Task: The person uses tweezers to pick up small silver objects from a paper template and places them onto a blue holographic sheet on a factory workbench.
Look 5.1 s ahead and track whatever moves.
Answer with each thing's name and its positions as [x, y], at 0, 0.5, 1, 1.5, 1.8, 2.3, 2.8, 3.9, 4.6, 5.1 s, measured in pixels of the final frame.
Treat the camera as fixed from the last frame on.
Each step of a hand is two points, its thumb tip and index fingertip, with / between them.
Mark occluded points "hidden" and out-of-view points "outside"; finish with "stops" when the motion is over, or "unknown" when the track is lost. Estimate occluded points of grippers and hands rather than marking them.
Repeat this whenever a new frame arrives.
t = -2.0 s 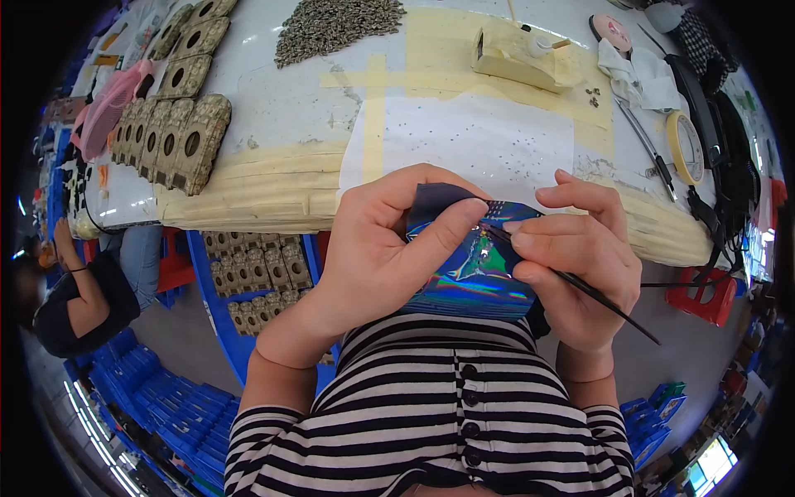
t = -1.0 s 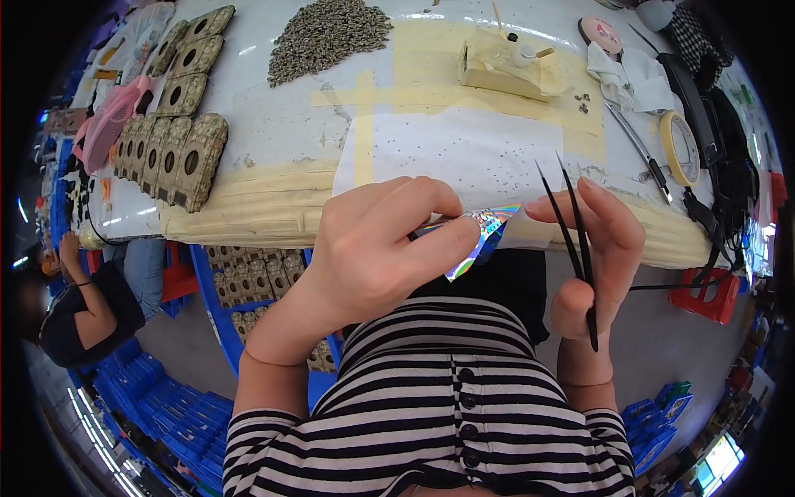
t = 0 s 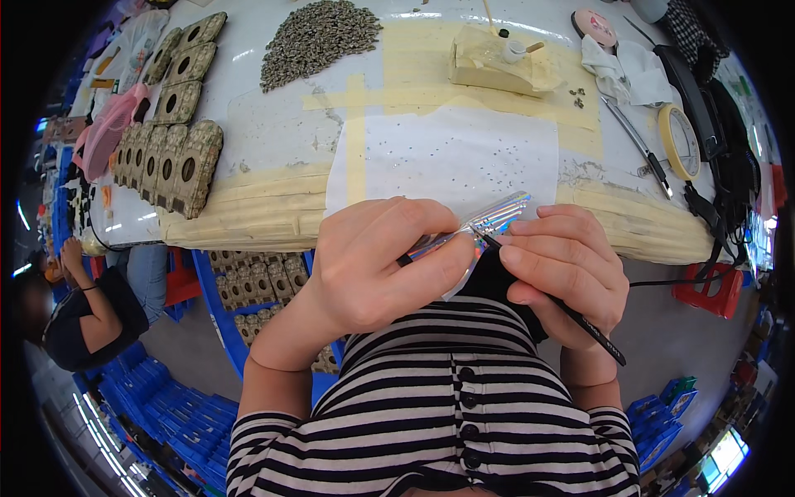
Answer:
blue holographic sheet: [478, 232] [465, 273] [462, 286] [465, 276] [476, 292] [509, 310] [510, 299] [476, 241] [448, 261] [456, 256]
black tweezers: [553, 296] [602, 236] [605, 219] [608, 227] [616, 220] [618, 206] [624, 206] [562, 300] [572, 305] [555, 292]
left hand: [444, 255]/[464, 243] [440, 284]/[453, 270] [436, 297]/[448, 283] [429, 287]/[446, 281] [443, 300]/[453, 299] [500, 282]/[496, 281] [486, 276]/[498, 274] [446, 272]/[460, 263] [444, 229]/[445, 210] [450, 229]/[461, 214]
right hand: [495, 294]/[501, 254] [571, 217]/[559, 206] [566, 196]/[558, 189] [564, 205]/[565, 197] [571, 198]/[573, 201] [580, 184]/[574, 191] [597, 183]/[584, 192] [501, 311]/[503, 261] [530, 347]/[529, 266] [503, 318]/[500, 248]

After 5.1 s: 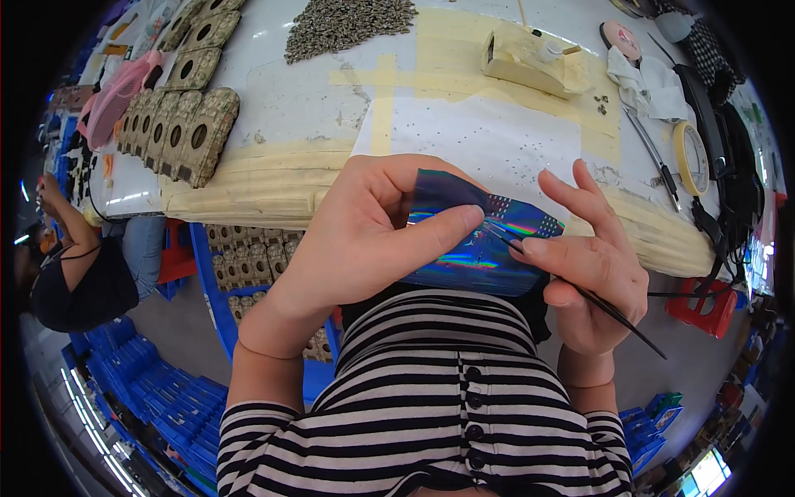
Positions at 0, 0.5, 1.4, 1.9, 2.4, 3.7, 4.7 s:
blue holographic sheet: [478, 245] [470, 233] [469, 235] [477, 242] [484, 230] [490, 245] [461, 243]
black tweezers: [576, 287] [573, 275] [572, 274] [600, 271] [575, 285] [614, 224] [587, 287]
left hand: [475, 217]/[485, 204] [475, 197]/[484, 193] [477, 197]/[483, 192] [454, 235]/[475, 215] [450, 251]/[468, 236] [452, 264]/[469, 252] [465, 211]/[466, 197]
right hand: [525, 309]/[523, 240] [517, 282]/[521, 232] [504, 269]/[514, 226] [550, 290]/[551, 234] [510, 291]/[517, 242] [591, 206]/[571, 195] [519, 290]/[528, 246]

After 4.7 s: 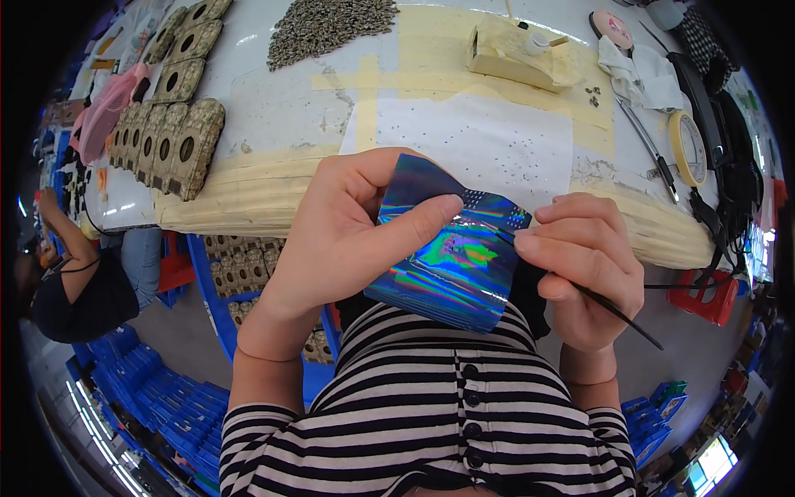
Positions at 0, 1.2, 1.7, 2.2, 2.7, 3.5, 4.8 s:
blue holographic sheet: [451, 246] [457, 243] [459, 273] [476, 237] [478, 238] [492, 273] [457, 247]
black tweezers: [581, 288] [569, 276] [609, 264] [570, 299] [566, 300] [602, 221] [574, 293]
left hand: [454, 213]/[455, 198] [462, 204]/[467, 195] [453, 237]/[466, 219] [439, 265]/[454, 252] [446, 266]/[463, 255] [459, 299]/[479, 286] [454, 209]/[456, 199]
right hand: [512, 292]/[520, 247] [503, 273]/[508, 229] [546, 274]/[546, 225] [504, 306]/[509, 256] [497, 303]/[501, 258] [560, 199]/[551, 192] [504, 301]/[508, 248]

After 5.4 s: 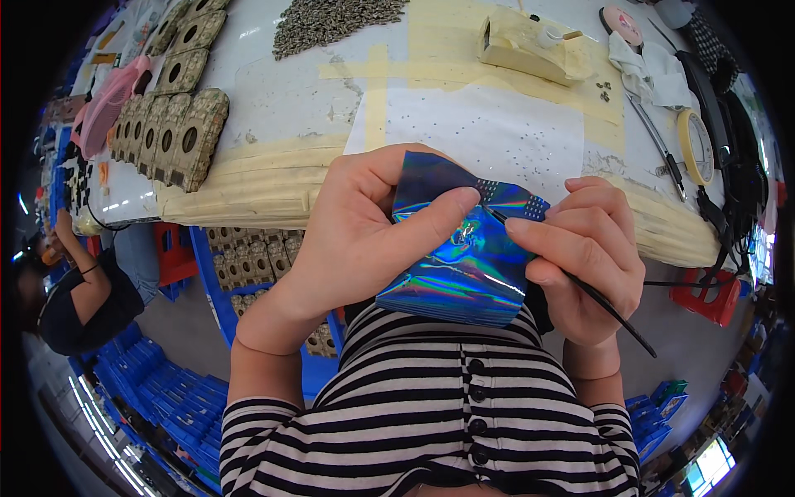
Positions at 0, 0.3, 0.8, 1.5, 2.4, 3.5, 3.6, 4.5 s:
blue holographic sheet: [465, 242] [471, 263] [484, 237] [487, 238] [494, 269] [462, 253] [462, 253] [485, 237]
black tweezers: [573, 278] [615, 271] [578, 299] [576, 297] [613, 222] [566, 306] [565, 307] [586, 292]
left hand: [470, 204]/[472, 193] [463, 245]/[472, 218] [446, 267]/[467, 252] [450, 267]/[475, 256] [452, 294]/[478, 275] [465, 222]/[468, 204] [464, 222]/[467, 204] [446, 273]/[474, 250]
right hand: [504, 277]/[512, 228] [556, 285]/[555, 230] [513, 310]/[520, 254] [507, 307]/[515, 253] [574, 200]/[564, 192] [506, 312]/[511, 255] [508, 309]/[511, 251] [523, 296]/[529, 248]

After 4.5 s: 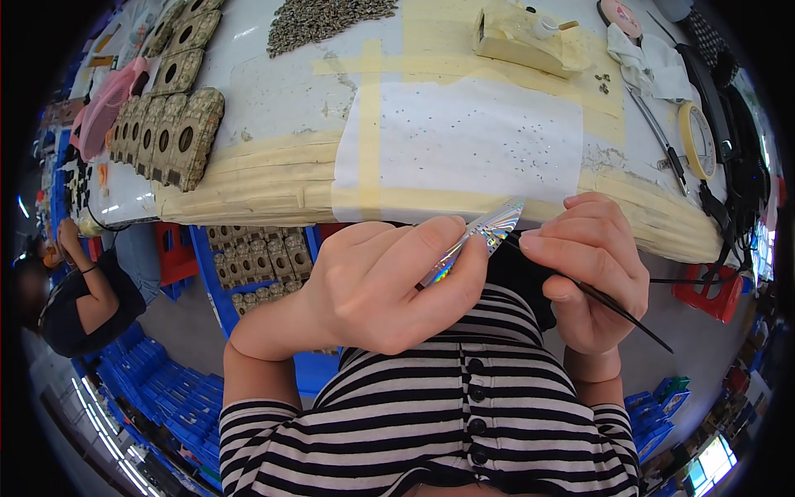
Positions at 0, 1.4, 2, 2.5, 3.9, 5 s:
blue holographic sheet: [483, 232] [498, 271] [467, 239] hidden [505, 240] [466, 252]
black tweezers: [586, 288] [624, 216] [577, 286] [575, 285] [598, 279] [635, 244]
left hand: [444, 269]/[472, 246] [462, 279]/[481, 264] [471, 204]/[474, 198] unknown
right hand: [522, 293]/[528, 243] [592, 195]/[581, 186] [516, 296]/[524, 243] [507, 284]/[517, 238] [542, 280]/[538, 243] [599, 229]/[593, 198]

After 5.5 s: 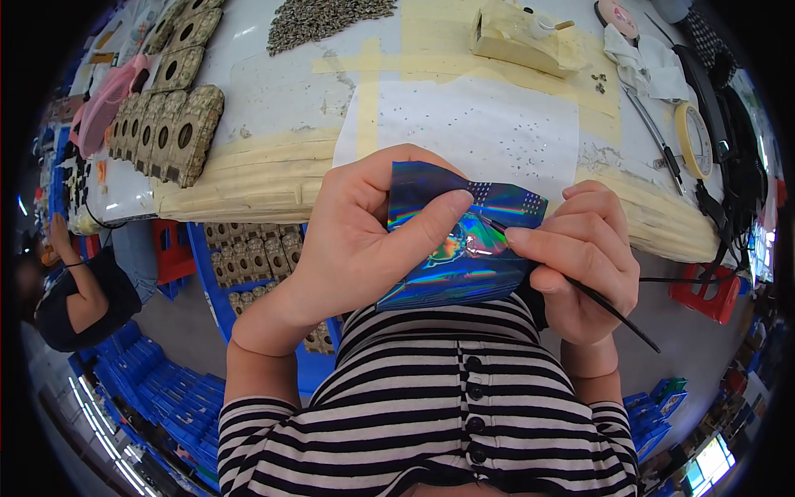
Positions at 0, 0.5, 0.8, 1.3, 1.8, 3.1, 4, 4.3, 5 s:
blue holographic sheet: [461, 239] [466, 244] [492, 248] [500, 242] [499, 246] [482, 290] hidden hidden [494, 241]
black tweezers: [573, 281] [579, 279] [613, 275] [590, 279] [603, 223] [592, 274] [539, 272] [568, 290] [593, 290]
left hand: [461, 205]/[466, 192] [468, 215]/[469, 198] [451, 264]/[479, 244] [461, 266]/[481, 263] [452, 267]/[482, 264] [444, 294]/[473, 288] [470, 258]/[464, 257] [471, 261]/[462, 257] [447, 270]/[470, 261]
right hand: [506, 285]/[510, 237] [516, 282]/[523, 234] [564, 293]/[556, 235] [526, 286]/[530, 246] [563, 209]/[549, 197] [555, 240]/[557, 214] [540, 256]/[528, 223] [552, 260]/[544, 229] [540, 302]/[549, 252]

